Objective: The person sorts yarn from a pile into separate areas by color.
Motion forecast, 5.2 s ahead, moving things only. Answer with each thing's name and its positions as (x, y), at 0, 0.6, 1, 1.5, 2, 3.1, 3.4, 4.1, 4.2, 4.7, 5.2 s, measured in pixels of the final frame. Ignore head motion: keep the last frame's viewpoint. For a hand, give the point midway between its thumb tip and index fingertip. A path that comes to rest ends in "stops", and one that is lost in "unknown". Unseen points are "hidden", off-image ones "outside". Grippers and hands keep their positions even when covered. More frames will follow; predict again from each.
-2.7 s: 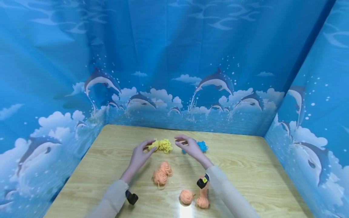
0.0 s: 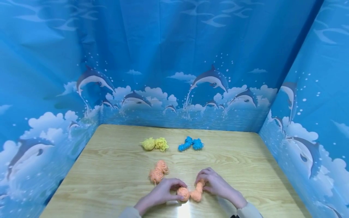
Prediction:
long peach yarn skein: (198, 190) (200, 173) (204, 171) (210, 164) (220, 157) (230, 151) stops
round peach yarn ball: (183, 194) (183, 194) (183, 194) (183, 194) (183, 195) (183, 195) (183, 194) (183, 190) (183, 189) (187, 179) (195, 167)
left hand: (185, 194) (185, 194) (185, 194) (185, 194) (186, 195) (187, 196) (186, 196) (185, 192) (185, 191) (189, 180) (198, 167)
right hand: (198, 187) (200, 174) (203, 171) (210, 164) (220, 155) (230, 149) stops

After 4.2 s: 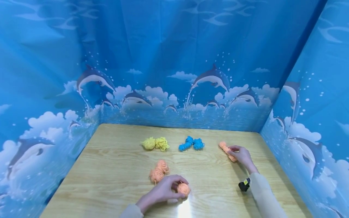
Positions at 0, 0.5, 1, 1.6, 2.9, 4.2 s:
round peach yarn ball: (183, 190) (187, 179) (195, 167) (205, 154) (216, 152) (220, 152)
left hand: (186, 191) (189, 180) (198, 167) (208, 154) (219, 151) (222, 149)

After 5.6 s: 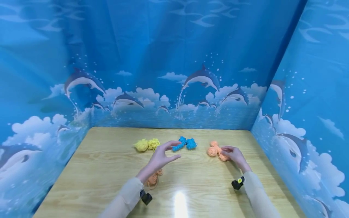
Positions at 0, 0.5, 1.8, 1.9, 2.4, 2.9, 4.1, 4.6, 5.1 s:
loose peach yarn bundle: (154, 177) (154, 177) (153, 172) (154, 171) (157, 161) (163, 153) (188, 141) (196, 138) (203, 139)
left hand: (180, 149) (162, 156) (151, 172) (151, 171) (154, 161) (159, 154) (184, 140) (193, 138) (201, 139)

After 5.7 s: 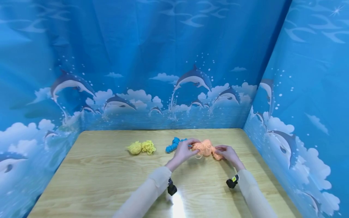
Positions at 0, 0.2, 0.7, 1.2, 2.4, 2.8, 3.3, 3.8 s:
loose peach yarn bundle: (202, 148) (203, 151) (205, 158) stops
left hand: (200, 147) (201, 150) (204, 157) (205, 159) (196, 155) (186, 154) (175, 159) (166, 163)
right hand: (215, 150) (214, 150) (215, 150) (215, 150) (217, 147) (217, 145) (205, 150) (193, 157)

